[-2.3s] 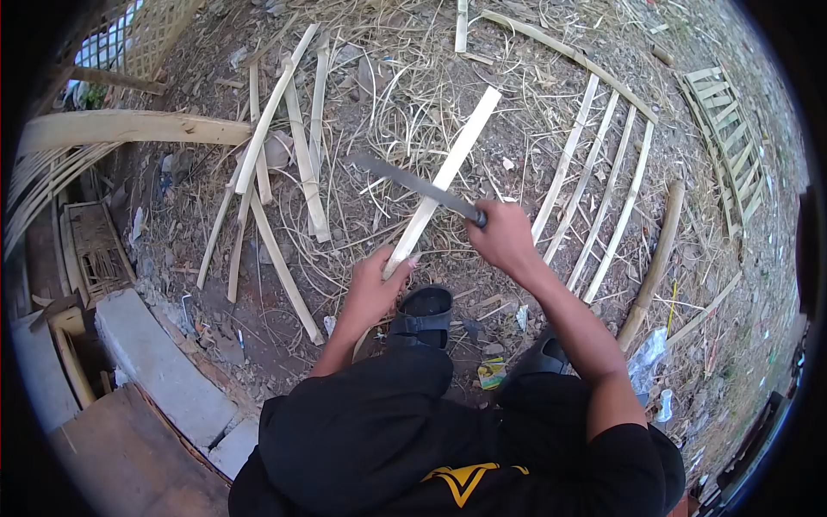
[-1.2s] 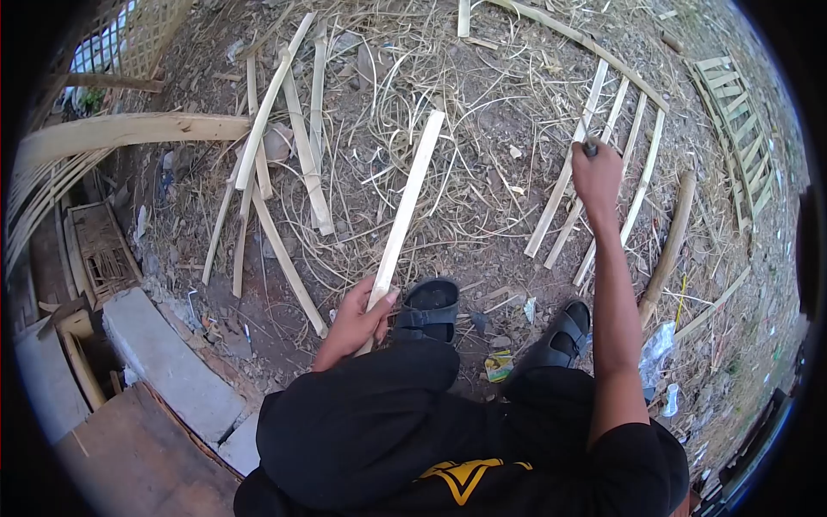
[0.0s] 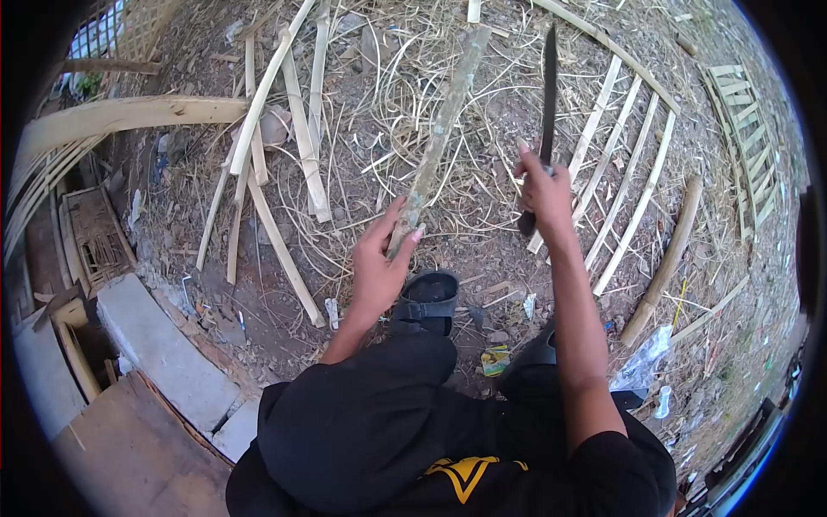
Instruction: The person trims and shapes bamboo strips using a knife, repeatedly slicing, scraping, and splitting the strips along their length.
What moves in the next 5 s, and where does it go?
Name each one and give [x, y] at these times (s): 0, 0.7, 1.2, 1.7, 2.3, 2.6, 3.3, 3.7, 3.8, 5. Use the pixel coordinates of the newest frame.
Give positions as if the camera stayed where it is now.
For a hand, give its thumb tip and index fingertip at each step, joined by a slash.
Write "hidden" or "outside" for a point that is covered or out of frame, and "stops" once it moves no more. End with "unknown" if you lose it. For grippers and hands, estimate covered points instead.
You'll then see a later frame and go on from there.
long knife with dark handle: [547, 136] [521, 146] [504, 146] [429, 192] [439, 221] [492, 86] [444, 183] [446, 197] [470, 158] [468, 151]
flat pale bamboo strip: [435, 149] [480, 171] [463, 178] [444, 168] [465, 199] [460, 134] [457, 167] [458, 175] [458, 195] [454, 188]
left hand: [413, 232]/[400, 199] [442, 255]/[426, 247] [444, 246]/[445, 260] [430, 238]/[429, 260] [382, 263]/[391, 260] [343, 187]/[378, 169] [437, 219]/[447, 236] [438, 226]/[445, 244] [439, 242]/[443, 261] [430, 251]/[433, 269]
right hand: [521, 150]/[519, 175] [479, 163]/[479, 182] [474, 166]/[477, 189] [464, 211]/[468, 211] [492, 205]/[486, 197] [458, 183]/[478, 182] [486, 205]/[496, 204] [487, 210]/[497, 207] [503, 183]/[513, 183] [514, 177]/[522, 176]

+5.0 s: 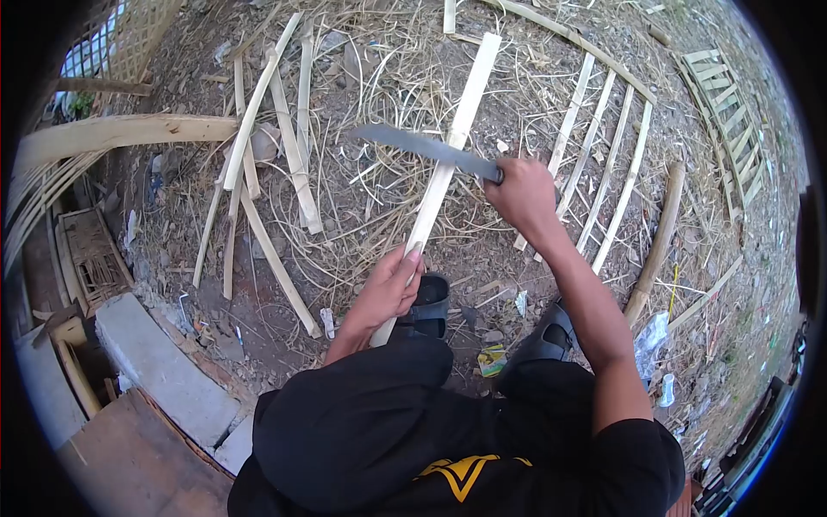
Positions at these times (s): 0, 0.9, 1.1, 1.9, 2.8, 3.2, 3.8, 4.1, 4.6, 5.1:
long knife with dark handle: [448, 155] [439, 183] [479, 135] [408, 221] [561, 98] [411, 207] [430, 177] [411, 184] [403, 209] [464, 125]
flat pale bamboo strip: [437, 190] [436, 203] [439, 203] [424, 197] [405, 203] [426, 185] [405, 189] [407, 195] [411, 182] [411, 181]
left hand: [417, 251]/[421, 269] [415, 265]/[416, 282] [415, 267]/[417, 283] [408, 239]/[406, 232] [389, 275]/[392, 274] [414, 248]/[416, 248] [397, 251]/[402, 264] [402, 249]/[403, 263] [402, 245]/[405, 261] [393, 266]/[396, 281]
right hand: [494, 176]/[502, 175] [476, 193]/[482, 189] [513, 141]/[521, 140] [445, 234]/[452, 229] [570, 142]/[572, 144] [451, 216]/[455, 210] [474, 199]/[477, 195] [452, 203]/[458, 198] [455, 221]/[458, 217] [507, 155]/[511, 158]

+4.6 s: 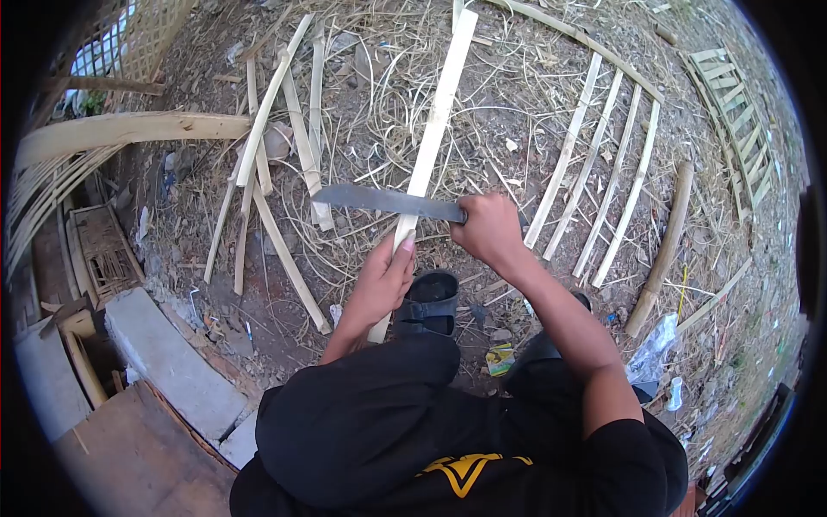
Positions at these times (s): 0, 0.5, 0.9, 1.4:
long knife with dark handle: [412, 206] [473, 123] [440, 192] [639, 97]
flat pale bamboo strip: [420, 178] [420, 178] [429, 180] [385, 180]
left hand: [411, 240]/[414, 256] [402, 261]/[405, 275] [404, 259]/[406, 274] [383, 264]/[386, 277]
right hand: [464, 218]/[467, 214] [515, 153]/[519, 156] [481, 205]/[485, 201] [615, 124]/[612, 141]

